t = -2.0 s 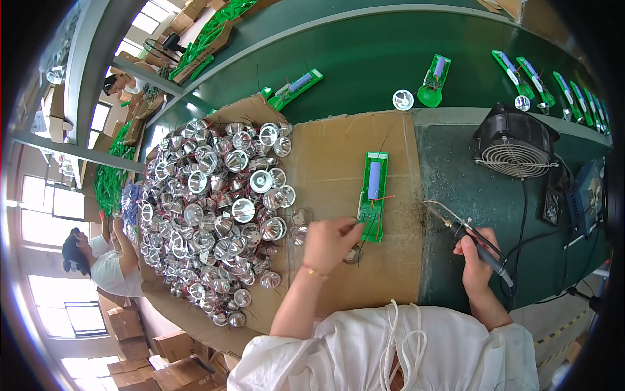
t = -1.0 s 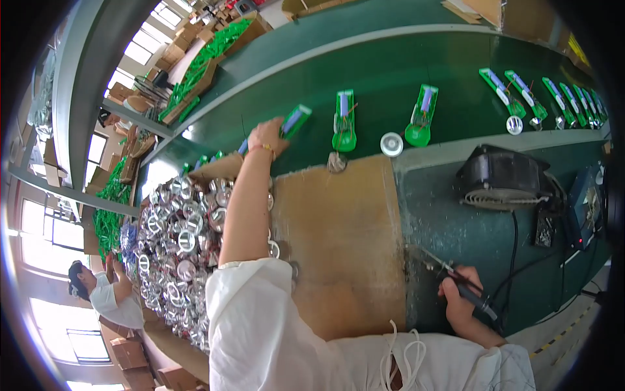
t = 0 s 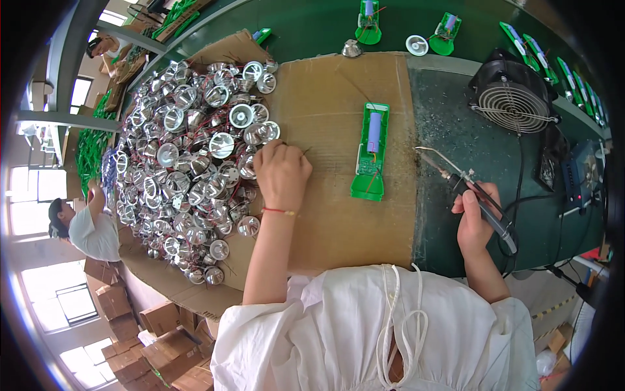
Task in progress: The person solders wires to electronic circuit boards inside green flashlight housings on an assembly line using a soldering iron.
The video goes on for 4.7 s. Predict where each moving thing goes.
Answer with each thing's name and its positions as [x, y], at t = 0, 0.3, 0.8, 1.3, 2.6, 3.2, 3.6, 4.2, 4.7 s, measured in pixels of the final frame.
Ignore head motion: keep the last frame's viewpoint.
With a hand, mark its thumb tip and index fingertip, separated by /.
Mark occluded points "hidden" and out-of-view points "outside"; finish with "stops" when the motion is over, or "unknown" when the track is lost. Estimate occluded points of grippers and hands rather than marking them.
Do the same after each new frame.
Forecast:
soldering iron: [478, 203] [446, 219] [440, 210] [443, 208] [458, 211] [444, 215] [444, 212] [448, 212] [491, 191]
left hand: [299, 154]/[298, 154] [355, 184]/[351, 185] [356, 179]/[352, 181] [358, 178]/[354, 180] [356, 180]/[348, 178] [360, 182]/[355, 182] stops
right hand: [468, 190]/[469, 185] [426, 214]/[434, 206] [419, 199]/[426, 195] [419, 196]/[426, 195] [438, 197]/[441, 195] [428, 205]/[434, 201] [424, 203]/[431, 201] [433, 201]/[438, 199] [477, 178]/[482, 174]

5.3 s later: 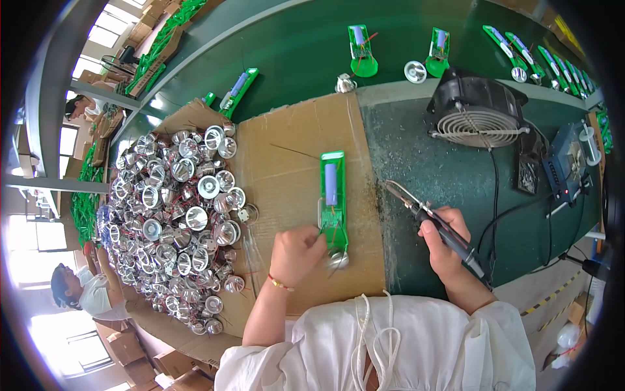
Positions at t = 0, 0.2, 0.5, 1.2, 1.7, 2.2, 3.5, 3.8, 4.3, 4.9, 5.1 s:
soldering iron: [445, 233] [444, 227] [443, 233] [443, 228] [443, 252] [422, 262] [418, 258] [412, 253] stops
green flashlight housing: [333, 200] [314, 115] [362, 43] stops
green flashlight housing: [237, 92] [237, 92] [248, 85] [332, 209] stops
silver reflector cup: [338, 259] [320, 167] [359, 75] stops
silver reflector cup: [247, 213] [247, 213] [247, 213] [247, 213] [278, 239] [312, 266] [320, 271] hidden hidden hidden hidden
left hand: [319, 231]/[317, 235] [304, 141]/[301, 153] [246, 97]/[234, 85] [317, 226]/[285, 208] [302, 243]/[294, 240] [316, 236]/[317, 237] [332, 235]/[328, 237] stops
right hand: [425, 222]/[432, 216] [427, 218]/[433, 215] [424, 227]/[432, 220] [428, 222]/[433, 217] [422, 245]/[429, 240] [402, 259]/[410, 251] [397, 253]/[405, 247] [389, 248]/[397, 243] stops

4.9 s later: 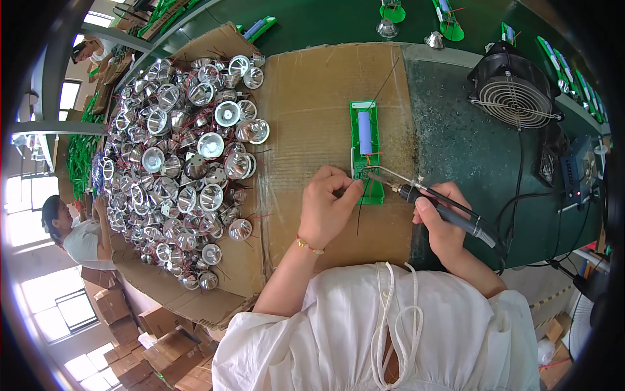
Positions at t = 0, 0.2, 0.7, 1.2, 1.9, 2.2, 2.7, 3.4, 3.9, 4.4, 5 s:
soldering iron: [443, 208] [444, 209] [456, 214] [470, 196] [459, 195] [466, 193] [465, 189] [468, 195] [467, 196] [470, 199] [472, 203]
green flashlight housing: [366, 152] [366, 152] [366, 152] [369, 119] outside stops
green flashlight housing: [259, 28] [259, 28] [259, 28] [259, 28] [271, 29] [296, 12] [350, 162] stops
silver reflector cup: hidden hidden hidden [372, 196] [366, 23] stops
left hand: [359, 182]/[355, 185] [358, 183]/[355, 186] [354, 184]/[348, 189] [348, 157]/[348, 165] [279, 35]/[266, 17] [307, 20]/outside [320, 164]/[279, 129] [274, 173]/[266, 158] [288, 183]/[282, 169] [314, 193]/[306, 186] [290, 219]/[287, 200]
right hand: [421, 198]/[425, 195] [419, 200]/[425, 197] [433, 199]/[440, 197] [451, 182]/[456, 183] [444, 183]/[449, 183] [446, 179]/[452, 179] [447, 176]/[451, 178] [449, 179]/[454, 181] [448, 181]/[453, 183] unknown

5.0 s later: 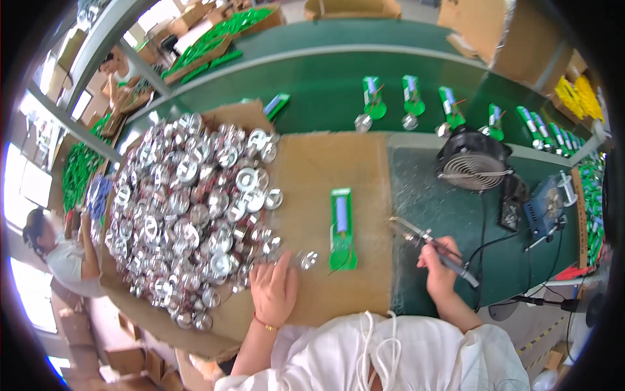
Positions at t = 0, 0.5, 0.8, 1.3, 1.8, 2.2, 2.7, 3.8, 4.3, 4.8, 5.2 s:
soldering iron: [441, 252] [443, 253] [440, 255] [409, 267] [411, 263] [414, 261] [406, 261] [417, 269] [411, 270] [418, 269] [426, 263]
silver reflector cup: [308, 260] [308, 260] [309, 260] [312, 259] [321, 257] [320, 255] [319, 272] [325, 260] [320, 260] [322, 259] [323, 255]
left hand: [290, 270]/[289, 253] [297, 286]/[310, 272] [312, 262]/[311, 257] [329, 251]/[325, 250] [336, 250]/[332, 253] [336, 249]/[330, 251] [311, 251]/[309, 245] [336, 251]/[332, 251] stops
right hand: [426, 245]/[429, 243] [433, 244]/[435, 241] [425, 247]/[428, 244] [395, 265]/[401, 258] [389, 258]/[395, 255] [395, 255]/[400, 253] [387, 259]/[390, 257] [396, 264]/[402, 260] [391, 266]/[398, 261] [399, 263]/[405, 259] [409, 256]/[414, 254]

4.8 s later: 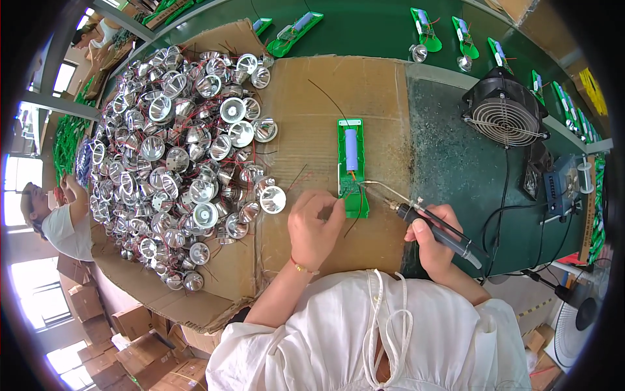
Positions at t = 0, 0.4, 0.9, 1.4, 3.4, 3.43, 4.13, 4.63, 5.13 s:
soldering iron: [436, 230] [445, 223] [453, 208] [452, 209] [434, 230] [434, 230] [436, 231] [461, 222] [456, 220]
green flashlight housing: [353, 168] [353, 168] [382, 42] [442, 30] stops
green flashlight housing: [294, 33] [294, 33] [294, 33] [321, 58] [357, 172] [357, 172] [357, 172] [363, 169] [383, 19]
green flashlight housing: [261, 25] [261, 25] [261, 25] [261, 25] [261, 25] [261, 25] [261, 25] [261, 25] [304, 17]
silver reflector cup: [325, 212] [327, 208] [369, 74] [416, 33] stops
silver reflector cup: [272, 199] [272, 199] [272, 199] [272, 199] [341, 236] [342, 236] [354, 242] [359, 238] [372, 48]
left hand: [338, 201]/[335, 202] [336, 200]/[332, 199] [353, 57]/[343, 55] [317, 78]/[306, 51] [344, 201]/[338, 207] [345, 201]/[338, 207] [352, 205]/[343, 210] [343, 208]/[337, 209] [301, 28]/[292, 6]
right hand: [416, 220]/[422, 215] [427, 212]/[432, 210] [435, 197]/[440, 196] [434, 197]/[440, 195] [415, 220]/[420, 217] [415, 221]/[420, 217] [418, 221]/[424, 218] [444, 209]/[448, 208] [437, 207]/[444, 206]

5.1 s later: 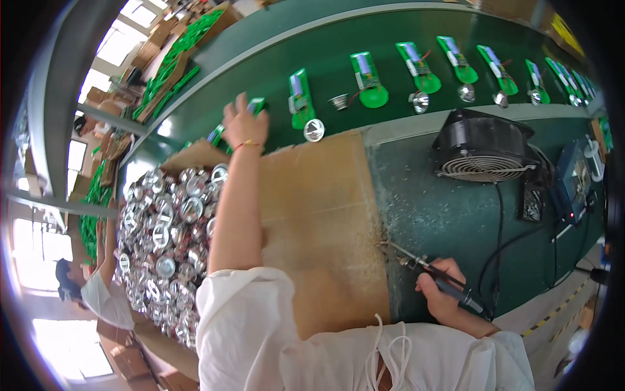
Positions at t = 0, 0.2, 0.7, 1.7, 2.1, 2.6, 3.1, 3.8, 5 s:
soldering iron: [441, 282] [442, 284] [438, 272] [443, 274] [438, 277] [398, 295] [393, 298] [380, 317] [383, 315]
green flashlight housing: [252, 110] [246, 117] [316, 260] [325, 268] [352, 317] [356, 340] [353, 339] [346, 346] [348, 345]
left hand: [256, 117]/[241, 98] [247, 135]/[238, 109] [335, 272]/[296, 241] [320, 221]/[315, 215] [337, 281]/[336, 269] [348, 310]/[350, 297] [347, 307]/[345, 296] [339, 321]/[336, 309] [342, 317]/[346, 307]
right hand: [419, 274]/[427, 271] [414, 277]/[422, 272] [425, 267]/[430, 263] [424, 266]/[430, 263] [422, 268]/[424, 258] [376, 293]/[375, 276] [375, 296]/[375, 280] [355, 325]/[366, 297] [357, 325]/[370, 296]

